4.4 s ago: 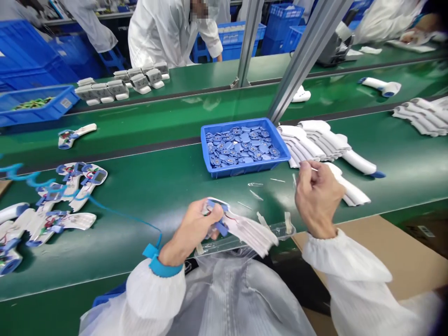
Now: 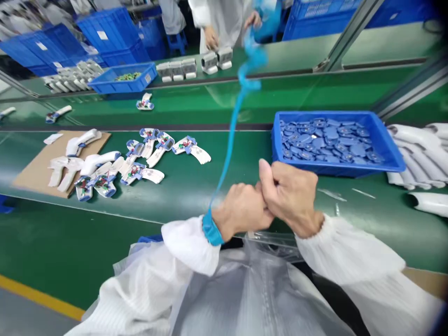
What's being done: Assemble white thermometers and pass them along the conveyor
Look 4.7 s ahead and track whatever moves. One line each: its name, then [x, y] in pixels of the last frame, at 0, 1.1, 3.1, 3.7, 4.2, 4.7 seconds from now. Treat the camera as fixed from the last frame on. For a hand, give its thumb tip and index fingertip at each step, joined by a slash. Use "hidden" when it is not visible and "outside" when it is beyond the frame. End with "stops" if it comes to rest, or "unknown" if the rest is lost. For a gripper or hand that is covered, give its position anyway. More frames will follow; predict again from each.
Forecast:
white thermometer body: hidden [240, 168] [255, 198] [259, 183] [260, 79] [260, 79]
white thermometer body: [146, 103] [146, 103] [146, 103] [146, 103] [220, 90] [244, 113]
left hand: [268, 213]/[265, 205] [236, 177]/[234, 175] [235, 161]/[236, 182] [243, 158]/[232, 173] [232, 85]/[225, 94] [241, 118]/[233, 114]
right hand: [261, 170]/[274, 197] [281, 143]/[276, 136] [249, 202]/[250, 208] [250, 188]/[249, 189] unknown

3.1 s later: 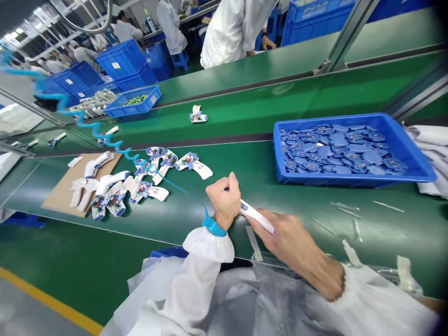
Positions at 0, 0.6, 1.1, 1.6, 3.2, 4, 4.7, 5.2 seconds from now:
white thermometer body: [253, 215] [257, 198] [251, 87] stops
white thermometer body: [198, 115] [198, 115] [216, 95] [237, 115] [285, 214] [256, 203] [241, 198] [245, 186]
left hand: [234, 171]/[237, 193] [243, 167]/[233, 183] [228, 92]/[223, 102] [237, 127]/[229, 124] [281, 208]/[280, 203] [272, 226]/[276, 224] [235, 207]/[234, 191] [255, 189]/[250, 185]
right hand: [251, 214]/[254, 220] [252, 199]/[252, 198] unknown

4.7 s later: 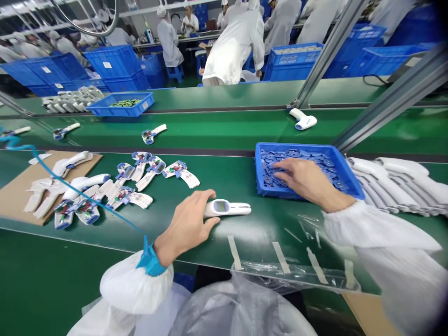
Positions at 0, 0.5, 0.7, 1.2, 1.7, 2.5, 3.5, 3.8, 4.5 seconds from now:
white thermometer body: [227, 208] [231, 198] [242, 198] [248, 201] [253, 216] [238, 228] [259, 124] stops
white thermometer body: [154, 133] [154, 133] [154, 133] [154, 133] [154, 133] [154, 133] [216, 135] [228, 135] [304, 215]
small blue end cap: hidden [273, 180] [259, 189] hidden hidden [260, 242] hidden hidden hidden
left hand: [220, 218]/[220, 202] [239, 201]/[235, 197] [251, 203]/[248, 194] [248, 204]/[249, 201] [252, 218]/[247, 216] [218, 198]/[219, 216] unknown
right hand: [276, 171]/[272, 171] [270, 178]/[264, 172] [256, 189]/[251, 184] [253, 199]/[246, 193] [262, 215]/[258, 213] [240, 221]/[241, 243] unknown

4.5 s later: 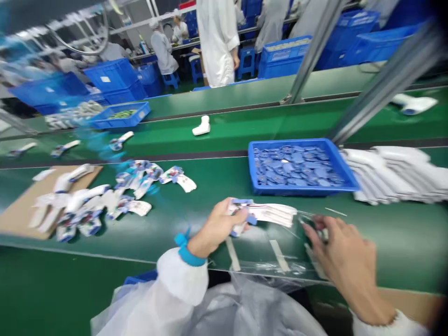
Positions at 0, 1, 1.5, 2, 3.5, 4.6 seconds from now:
white thermometer body: [260, 214] [266, 216] [250, 219] [228, 224] [210, 207] [226, 200]
stack of white cover shells: [378, 177] [370, 174] [375, 207] [362, 216] stops
left hand: [252, 207]/[242, 209] [248, 209]/[241, 212] [244, 218]/[237, 216] [241, 215]/[244, 218] [208, 217]/[211, 204] [239, 203]/[242, 199]
right hand: [304, 224]/[307, 227] [370, 165]/[395, 173] [368, 222]/[414, 237] [277, 233]/[275, 222] [260, 169]/[261, 170] [244, 195]/[238, 186]

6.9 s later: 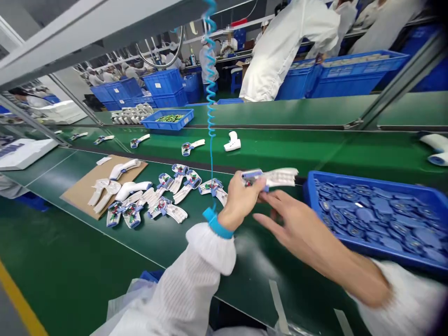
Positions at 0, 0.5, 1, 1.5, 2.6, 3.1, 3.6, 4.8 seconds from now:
white thermometer body: [267, 178] [311, 276] [327, 289] [307, 281] [308, 284] [297, 286] [300, 277] [253, 240]
left hand: [268, 180]/[261, 180] [303, 278]/[286, 255] [320, 276]/[303, 265] [330, 280]/[316, 271] [325, 308]/[301, 274] [319, 305]/[306, 289] [318, 298]/[302, 279] [256, 253]/[247, 249]
right hand: [262, 205]/[261, 199] [367, 275]/[367, 278] unknown

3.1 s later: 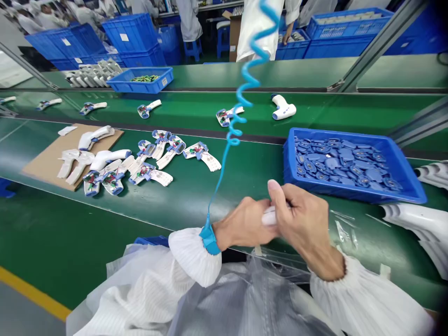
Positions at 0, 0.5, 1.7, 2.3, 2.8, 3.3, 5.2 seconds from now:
white thermometer body: [270, 216] [272, 210] [233, 191] [282, 194] [297, 202] [305, 226] [281, 101]
open thermometer body with circuit board: [230, 115] [230, 115] [230, 115] [230, 115] [230, 115] [230, 115] [263, 171]
open thermometer body with circuit board: [148, 108] [148, 108] [148, 108] [148, 108] [148, 108] [148, 108] [241, 101]
left hand: [285, 228]/[276, 220] [285, 224]/[274, 214] [236, 197]/[230, 197] [304, 196]/[294, 196] [324, 208]/[315, 197] [301, 199]/[290, 221] [245, 101]/[239, 101]
right hand: [274, 179]/[282, 209] [278, 173]/[274, 202] [305, 143]/[302, 146] [332, 157]/[325, 164] [335, 202]/[311, 187] [337, 232]/[322, 225] [255, 188]/[247, 176]

